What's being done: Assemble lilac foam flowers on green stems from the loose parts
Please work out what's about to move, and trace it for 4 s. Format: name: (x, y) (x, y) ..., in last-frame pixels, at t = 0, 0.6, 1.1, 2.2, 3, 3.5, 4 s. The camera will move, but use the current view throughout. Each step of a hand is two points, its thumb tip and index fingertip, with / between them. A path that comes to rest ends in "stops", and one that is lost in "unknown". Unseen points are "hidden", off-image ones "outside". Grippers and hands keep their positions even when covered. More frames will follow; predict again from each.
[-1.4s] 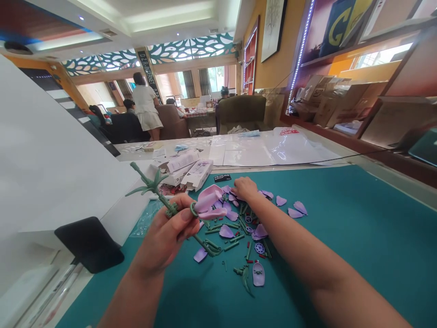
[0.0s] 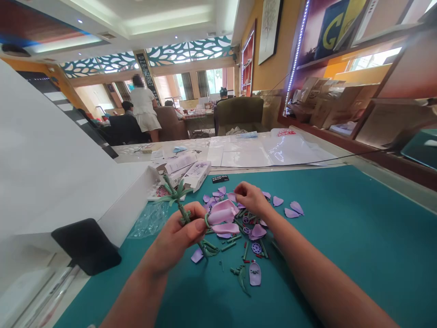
green stem with lilac flower bud: (186, 218) (195, 227) (205, 232) (207, 233) (206, 233) (206, 233) (205, 230)
curved lilac petal: hidden (242, 205) (235, 228) (234, 232) (232, 232) (230, 232) (229, 230)
left hand: (207, 218)/(204, 227) (214, 231)/(208, 237) (220, 237)/(214, 241) (222, 238)/(215, 240) (222, 238)/(216, 240) (223, 238)/(219, 238) (219, 233)/(213, 237)
right hand: (238, 195)/(234, 194) (247, 202)/(237, 203) (244, 216)/(231, 225) (242, 219)/(241, 236) (244, 217)/(239, 236) (240, 223)/(239, 241) (243, 223)/(225, 225)

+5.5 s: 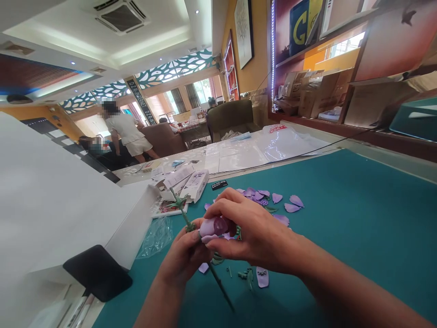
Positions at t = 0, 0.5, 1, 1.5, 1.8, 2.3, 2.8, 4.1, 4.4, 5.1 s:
green stem with lilac flower bud: (192, 229) (190, 229) (181, 224) (174, 225) (177, 224) (175, 225) (188, 223) (157, 211) (157, 209) (184, 212)
green leaf sprig: (218, 260) (218, 260) (218, 260) hidden hidden hidden hidden hidden (216, 256) (208, 216)
left hand: (204, 230)/(207, 234) (203, 230)/(207, 233) (192, 218)/(196, 226) (185, 217)/(186, 217) (182, 212)/(181, 221) (183, 211)/(181, 226) (172, 204)/(193, 214) (157, 206)/(161, 205) (158, 210)/(166, 201) (182, 210)/(186, 208)
right hand: (212, 244)/(206, 226) (212, 245)/(201, 216) (216, 229)/(211, 208) (207, 251)/(208, 253) (201, 258)/(207, 266) (202, 253)/(208, 263) (204, 247)/(208, 257) (219, 251)/(217, 251) (219, 261)/(220, 261) (214, 211)/(208, 216)

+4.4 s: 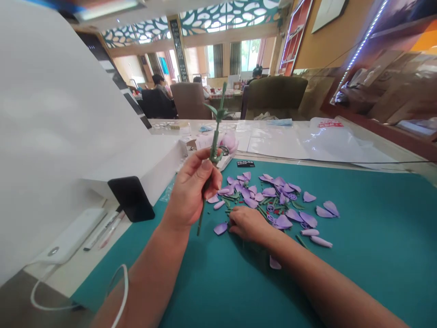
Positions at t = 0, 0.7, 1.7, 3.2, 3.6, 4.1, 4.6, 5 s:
green stem with lilac flower bud: (212, 159) (229, 173) (244, 183) (242, 178) (245, 181) (251, 183) (250, 185) (239, 176)
green leaf sprig: (231, 224) (261, 186) (264, 185) (261, 170) (266, 171) (268, 168) (265, 171) hidden
left hand: (217, 160)/(219, 155) (231, 170)/(229, 170) (247, 183)/(246, 186) (241, 182)/(244, 176) (248, 184)/(245, 179) (251, 187)/(246, 185) (252, 188)/(249, 181) (242, 180)/(241, 175)
right hand: (233, 229)/(233, 229) (264, 183)/(254, 187) (266, 187)/(263, 190) (280, 172)/(277, 177) (264, 173)/(262, 188) (268, 169)/(260, 184) (265, 171)/(258, 184) (253, 184)/(253, 191)

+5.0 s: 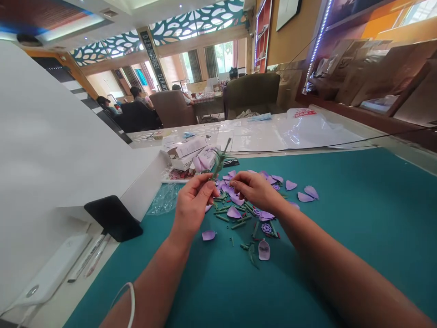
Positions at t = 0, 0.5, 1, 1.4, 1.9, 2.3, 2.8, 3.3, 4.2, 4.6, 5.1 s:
green stem with lilac flower bud: (212, 178) (193, 172) (194, 173) (205, 168) (213, 164) (219, 168) (218, 167) (221, 171) (223, 173) stops
green leaf sprig: hidden hidden hidden (233, 177) (249, 168) (237, 180) (232, 179) (236, 172) stops
left hand: (214, 181)/(215, 177) (195, 174)/(198, 166) (194, 175)/(202, 168) (207, 170)/(210, 163) (215, 166)/(214, 156) (222, 169)/(221, 161) (223, 168)/(222, 161) (223, 172)/(223, 163) (229, 178)/(227, 163) (230, 177)/(226, 165) (232, 177)/(230, 166)
right hand: (231, 183)/(232, 189) (227, 196)/(223, 198) (222, 198)/(223, 202) (231, 182)/(232, 181) (246, 174)/(241, 162) (235, 173)/(236, 175) (228, 185)/(222, 179) (241, 174)/(239, 174) (244, 173)/(243, 176) (241, 175)/(240, 177) (241, 174)/(240, 177)

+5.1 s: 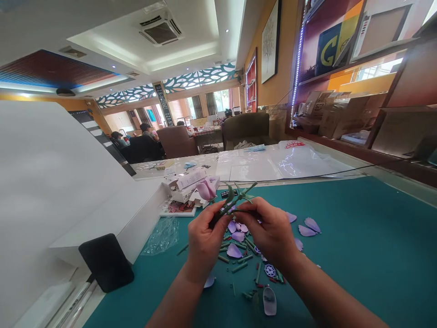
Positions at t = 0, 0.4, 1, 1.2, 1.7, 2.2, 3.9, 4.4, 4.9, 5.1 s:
green stem with lilac flower bud: (221, 212) (220, 208) (223, 206) (232, 211) (233, 211) (227, 208) (217, 208) (217, 211) (213, 213) (209, 210)
left hand: (229, 214)/(228, 203) (226, 211)/(224, 203) (229, 209)/(232, 205) (237, 213)/(240, 210) (238, 215)/(237, 210) (233, 212)/(228, 207) (222, 203)/(223, 206) (219, 202)/(222, 206) (208, 194)/(220, 207) (205, 194)/(215, 206)
right hand: (237, 212)/(236, 215) (238, 211)/(235, 209) (247, 196)/(241, 204) (244, 196)/(247, 208) (244, 197)/(252, 211) (239, 202)/(246, 212) unknown

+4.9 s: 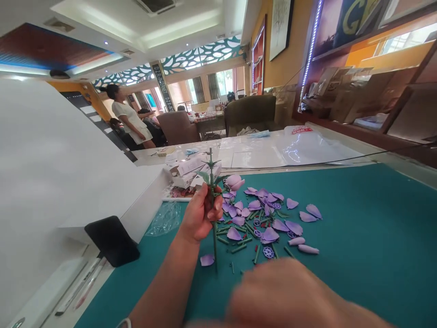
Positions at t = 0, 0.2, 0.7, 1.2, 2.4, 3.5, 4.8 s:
green stem with lilac flower bud: (212, 198) (208, 195) (209, 194) (212, 194) (212, 196) (186, 226) (176, 222)
left hand: (208, 179)/(220, 191) (204, 178)/(215, 190) (206, 184)/(214, 189) (211, 187)/(217, 188) (216, 201)/(219, 195) (188, 230)/(194, 220) (176, 227)/(182, 218)
right hand: (223, 298)/(238, 325) (222, 241)/(229, 247) (214, 233)/(221, 242) (216, 231)/(221, 239) (250, 178)/(249, 193) (222, 232)/(224, 240) (202, 238)/(198, 231)

